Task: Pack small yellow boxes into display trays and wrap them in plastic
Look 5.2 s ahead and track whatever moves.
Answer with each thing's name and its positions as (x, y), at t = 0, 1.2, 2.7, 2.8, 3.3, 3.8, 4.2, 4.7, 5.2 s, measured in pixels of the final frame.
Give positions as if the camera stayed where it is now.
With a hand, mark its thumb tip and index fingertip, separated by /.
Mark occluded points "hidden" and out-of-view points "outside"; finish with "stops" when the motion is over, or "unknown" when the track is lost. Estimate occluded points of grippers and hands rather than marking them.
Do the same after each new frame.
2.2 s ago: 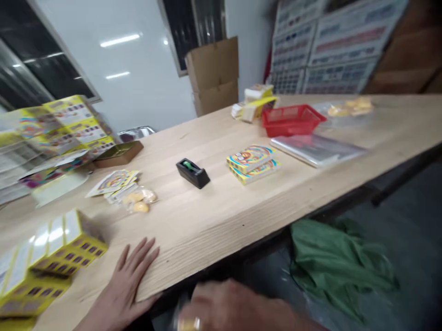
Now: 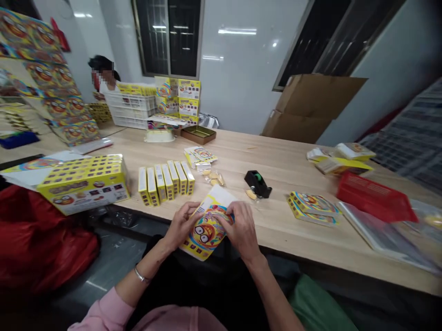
small yellow printed box: (208, 225) (221, 211) (226, 207) (225, 207) (226, 206) (225, 208) (228, 211) (222, 215) (216, 221)
left hand: (203, 212)/(202, 205) (219, 215)/(208, 193) (216, 195)/(217, 191) (216, 195)/(218, 194) (223, 192)/(224, 189) (219, 201)/(225, 193) (222, 203)/(226, 197) (220, 200)/(222, 194) (216, 208)/(213, 202)
right hand: (214, 213)/(224, 211) (233, 213)/(249, 198) (238, 198)/(237, 194) (239, 198)/(236, 196) (240, 195)/(236, 191) (238, 209)/(235, 199) (238, 208)/(232, 203) (281, 190)/(279, 189) (266, 178)/(266, 182)

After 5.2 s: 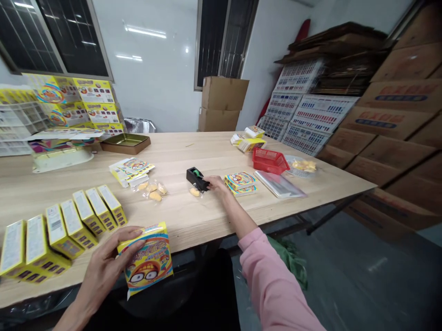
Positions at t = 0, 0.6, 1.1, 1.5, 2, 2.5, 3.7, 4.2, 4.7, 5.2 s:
small yellow printed box: (148, 260) (159, 245) (139, 250) (132, 260) (162, 229) (162, 232) (154, 269) (126, 259) (146, 244) (156, 246)
bunch of wrapped yellow items: (154, 191) (154, 191) (154, 191) (154, 191) (154, 191) (154, 191) (154, 191) (154, 196) (169, 202) (170, 209)
left hand: (143, 244)/(141, 235) (151, 230)/(149, 224) (133, 240)/(130, 234) (128, 249)/(127, 243) (161, 240)/(163, 232) (161, 244)/(162, 235) (140, 286)/(152, 264) (114, 248)/(117, 239) (148, 224)/(150, 218) (160, 225)/(159, 211)
right hand: (203, 177)/(204, 180) (205, 185)/(208, 189) (205, 185)/(208, 188) unknown

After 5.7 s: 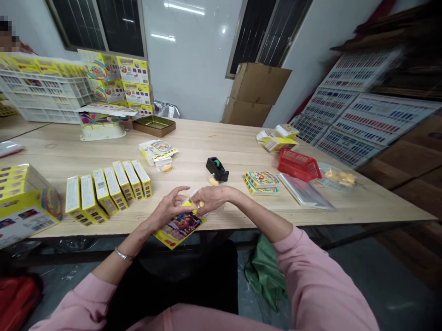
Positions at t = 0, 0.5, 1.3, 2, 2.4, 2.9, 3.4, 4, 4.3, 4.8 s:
small yellow printed box: (178, 226) (185, 202) (184, 198) (182, 199) (180, 200) (180, 203) (178, 202) (175, 204) stops
single wrapped yellow item: (213, 181) (213, 181) (213, 181) (213, 181) (213, 181) (213, 181) (213, 181) (210, 176) (175, 188) (177, 192)
bunch of wrapped yellow items: (197, 205) (202, 192) (194, 173) (193, 165) (181, 178) (180, 184) hidden hidden hidden hidden
left hand: (192, 209)/(189, 189) (192, 195)/(187, 179) (185, 190)/(180, 178) (179, 196)/(174, 181) (179, 195)/(174, 182) (180, 199)/(175, 186) (179, 201)/(173, 187) (172, 201)/(167, 188) stops
right hand: (198, 216)/(197, 211) (200, 199)/(195, 191) (187, 179)/(184, 173) (180, 166)/(188, 165) (181, 176)/(180, 174) (184, 181)/(183, 182) (177, 201)/(187, 198) (213, 180)/(211, 173) (186, 188)/(181, 187) (184, 192)/(183, 193)

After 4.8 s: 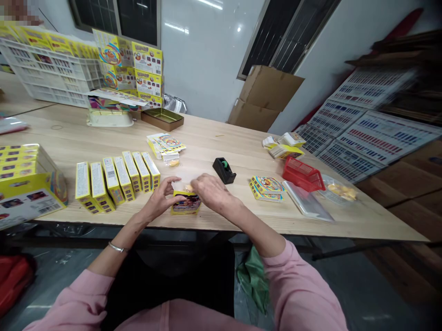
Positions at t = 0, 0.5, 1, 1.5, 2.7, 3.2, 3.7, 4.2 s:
left hand: (185, 197)/(180, 181) (181, 194)/(178, 180) (180, 192)/(180, 184) (178, 184)/(175, 173) (182, 186)/(188, 182) (186, 193)/(186, 188) stops
right hand: (196, 189)/(194, 190) (175, 198)/(180, 196) (197, 189)/(202, 180) (202, 187)/(205, 178) (201, 192)/(198, 187) (213, 189)/(213, 178) (231, 169)/(231, 171) (237, 176)/(237, 181)

